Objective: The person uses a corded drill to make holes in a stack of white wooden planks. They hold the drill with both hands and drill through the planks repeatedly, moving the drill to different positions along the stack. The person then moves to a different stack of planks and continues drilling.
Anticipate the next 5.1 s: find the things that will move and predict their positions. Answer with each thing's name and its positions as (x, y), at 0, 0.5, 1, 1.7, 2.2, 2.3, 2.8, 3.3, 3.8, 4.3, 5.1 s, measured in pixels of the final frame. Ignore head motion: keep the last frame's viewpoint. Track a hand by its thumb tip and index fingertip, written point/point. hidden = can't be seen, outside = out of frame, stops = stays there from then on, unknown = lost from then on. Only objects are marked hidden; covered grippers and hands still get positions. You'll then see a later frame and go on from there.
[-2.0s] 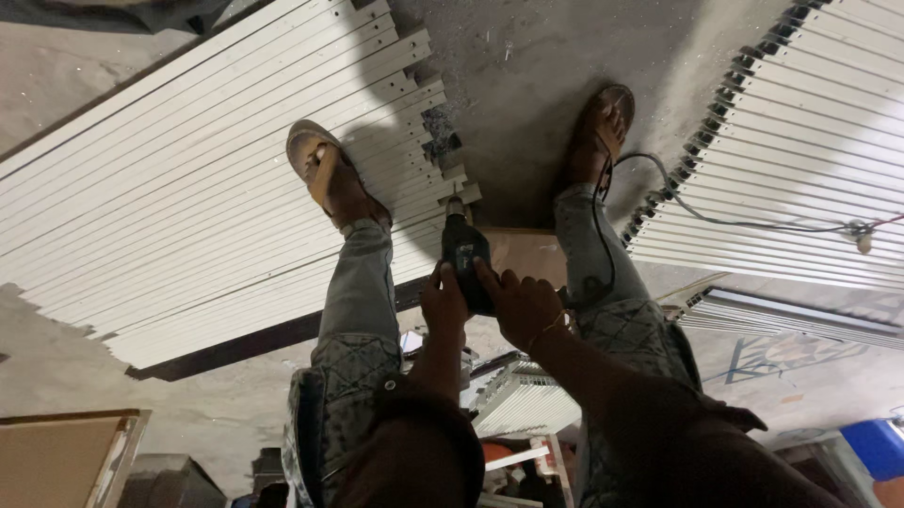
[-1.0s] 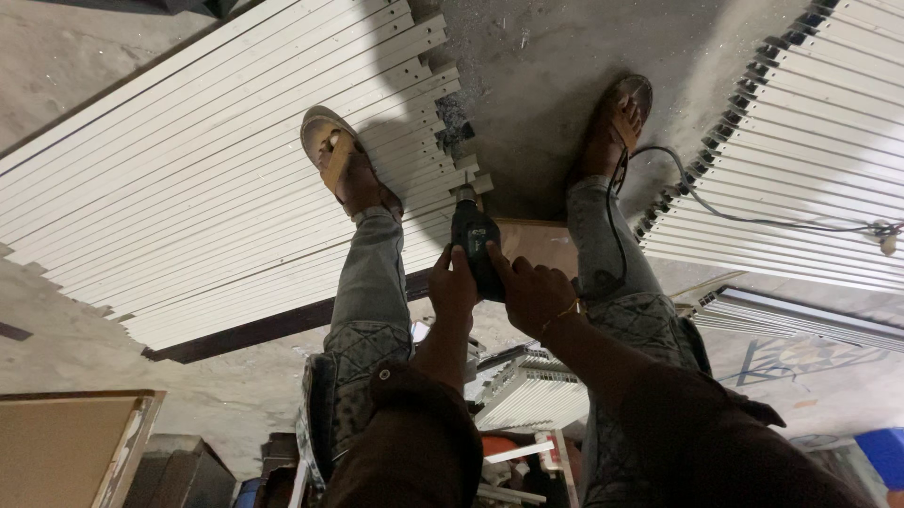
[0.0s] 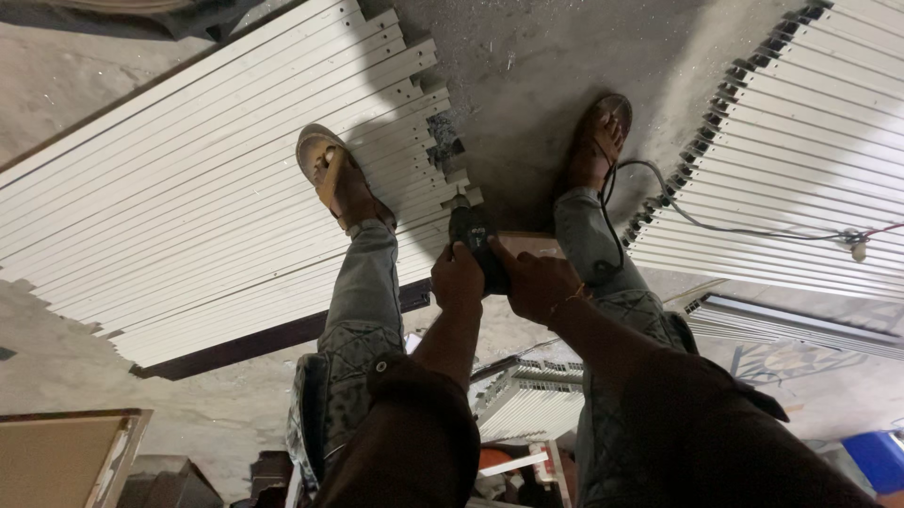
black corded power drill: (473, 243) (472, 245) (473, 247) (466, 268) (465, 258) (464, 258) (468, 260) (468, 259) (468, 261) (484, 268) (484, 267)
left hand: (458, 241)/(456, 243) (456, 248)/(455, 248) (453, 254)/(457, 253) (448, 272)/(446, 276) (446, 264)/(446, 261) (445, 264)/(445, 261) (452, 264)/(448, 264) (450, 264)/(452, 259) (451, 264)/(450, 264) (467, 275)/(467, 273) (467, 271)/(466, 269)
right hand: (505, 282)/(494, 237) (509, 287)/(488, 242) (509, 294)/(489, 248) (499, 309)/(483, 265) (495, 305)/(480, 261) (499, 305)/(482, 261) (506, 301)/(486, 257) (506, 300)/(483, 258) (505, 303)/(486, 264) (520, 311)/(501, 269) (517, 308)/(499, 265)

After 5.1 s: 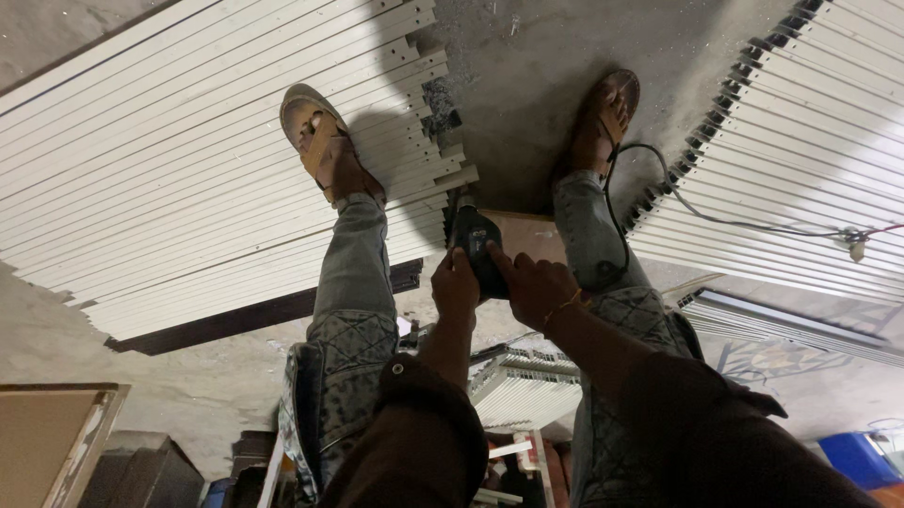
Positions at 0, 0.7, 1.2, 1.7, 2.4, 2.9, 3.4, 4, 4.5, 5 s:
black corded power drill: (476, 244) (479, 244) (479, 240) (479, 238) (472, 231) (507, 275) (576, 307) (423, 388) (428, 469) (523, 463)
left hand: (458, 248)/(457, 247) (458, 252)/(465, 252) (457, 248)/(467, 249) (455, 246)/(466, 244) (451, 233)/(471, 249) (481, 278)/(483, 273) (553, 317)/(541, 299) (406, 391)/(415, 351) (302, 408)/(334, 373) (362, 406)/(374, 374)
right hand: (509, 288)/(492, 242) (513, 290)/(493, 244) (514, 285)/(492, 239) (511, 282)/(490, 236) (514, 263)/(487, 228) (547, 320)/(525, 272) (646, 372)/(611, 313) (477, 463)/(436, 390) outside/(478, 471) outside/(564, 470)

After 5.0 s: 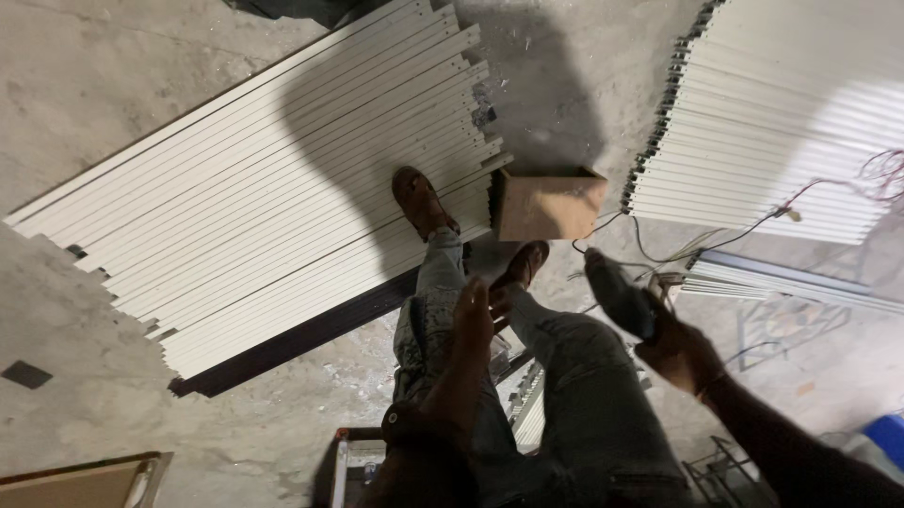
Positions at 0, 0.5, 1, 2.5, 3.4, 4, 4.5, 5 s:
black corded power drill: (619, 294) (533, 286) (517, 251) (504, 207) (506, 197) (506, 203) (516, 208) (516, 207)
left hand: (481, 287)/(478, 278) (540, 287)/(513, 277) (528, 254)/(494, 249) (500, 214)/(475, 217) (504, 195)/(481, 194) (493, 211)/(471, 211) (512, 211)/(489, 213) (512, 210)/(488, 214)
right hand: (639, 346)/(651, 287) (549, 325)/(556, 285) (528, 290)/(539, 252) (518, 250)/(524, 207) (521, 233)/(522, 195) (529, 229)/(526, 194) (534, 243)/(534, 207) (533, 244)/(534, 205)

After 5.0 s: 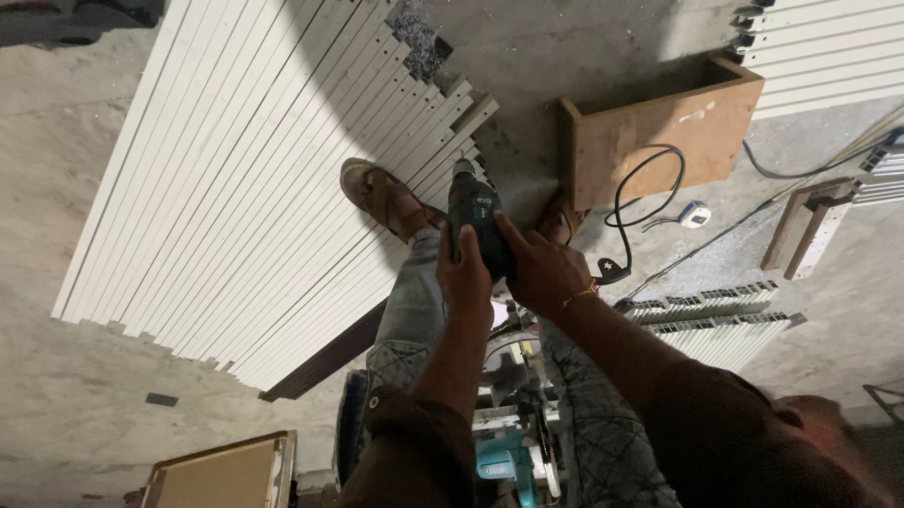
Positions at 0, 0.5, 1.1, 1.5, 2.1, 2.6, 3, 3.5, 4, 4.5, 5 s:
black corded power drill: (476, 216) (479, 216) (479, 208) (482, 234) (490, 232) (487, 226) (480, 223) (486, 245) (486, 240) (485, 241) (479, 226)
left hand: (465, 228)/(447, 226) (468, 231)/(454, 224) (466, 218)/(454, 210) (466, 253)/(463, 240) (475, 245)/(462, 235) (466, 238)/(457, 230) (457, 238)/(463, 230) (466, 259)/(468, 249) (468, 257)/(462, 248) (466, 255)/(461, 246) (456, 237)/(462, 228)
right hand: (509, 275)/(499, 210) (518, 266)/(503, 212) (519, 257)/(501, 205) (528, 280)/(503, 230) (525, 281)/(509, 226) (527, 271)/(505, 221) (508, 290)/(491, 251) (523, 306)/(505, 244) (520, 293)/(504, 236) (521, 289)/(503, 236) (508, 262)/(489, 217)

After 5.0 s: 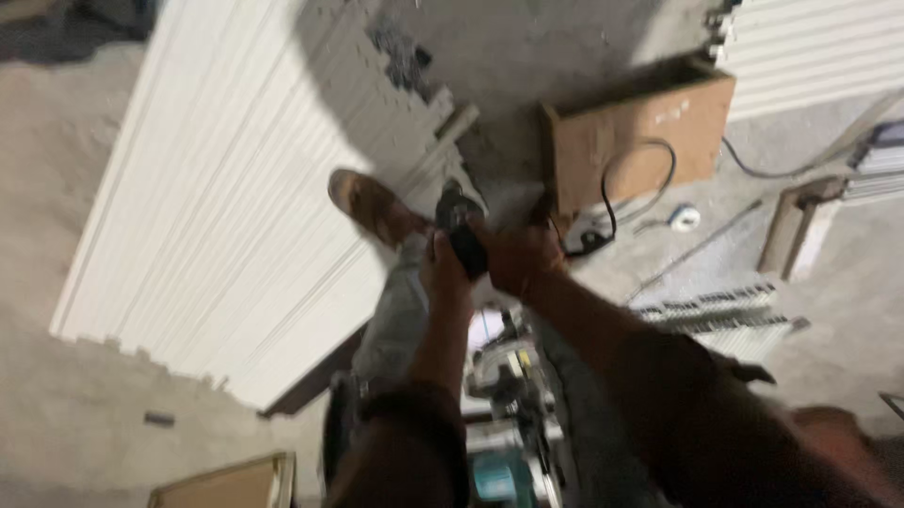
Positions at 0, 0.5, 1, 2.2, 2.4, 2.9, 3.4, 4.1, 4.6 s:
black corded power drill: (460, 227) (471, 248) (473, 245) (474, 254) (477, 260) (477, 257) (481, 263) stops
left hand: (438, 238)/(445, 231) (451, 264)/(449, 248) (452, 259)/(449, 249) (453, 270)/(452, 253) (457, 270)/(460, 260) (458, 273)/(453, 263) (462, 282)/(463, 271) stops
right hand: (488, 260)/(469, 217) (511, 296)/(488, 244) (511, 291)/(487, 238) (514, 290)/(491, 251) (515, 302)/(493, 255) (514, 301)/(492, 253) (513, 301)/(493, 261) (518, 316)/(499, 272) (515, 320)/(495, 267)

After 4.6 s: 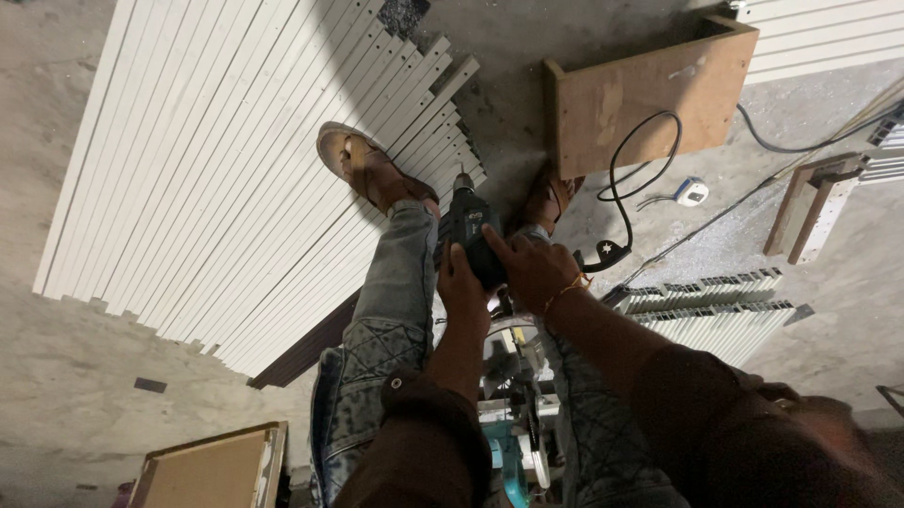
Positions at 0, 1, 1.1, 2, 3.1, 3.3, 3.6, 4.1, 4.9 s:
black corded power drill: (475, 230) (484, 242) (483, 239) (484, 236) (489, 245) stops
left hand: (453, 249)/(452, 239) (462, 260)/(462, 250) (462, 258)/(461, 248) (463, 253)/(462, 243) (468, 262)/(464, 252) (470, 261)/(465, 253) (469, 261)/(464, 252) (472, 260)/(470, 248) (475, 253)/(470, 245)
right hand: (507, 284)/(487, 226) (510, 294)/(495, 238) (518, 285)/(496, 235) (515, 280)/(496, 228) (510, 305)/(503, 243) (511, 308)/(506, 242) (512, 306)/(505, 241) (509, 310)/(508, 242) (526, 281)/(511, 237)

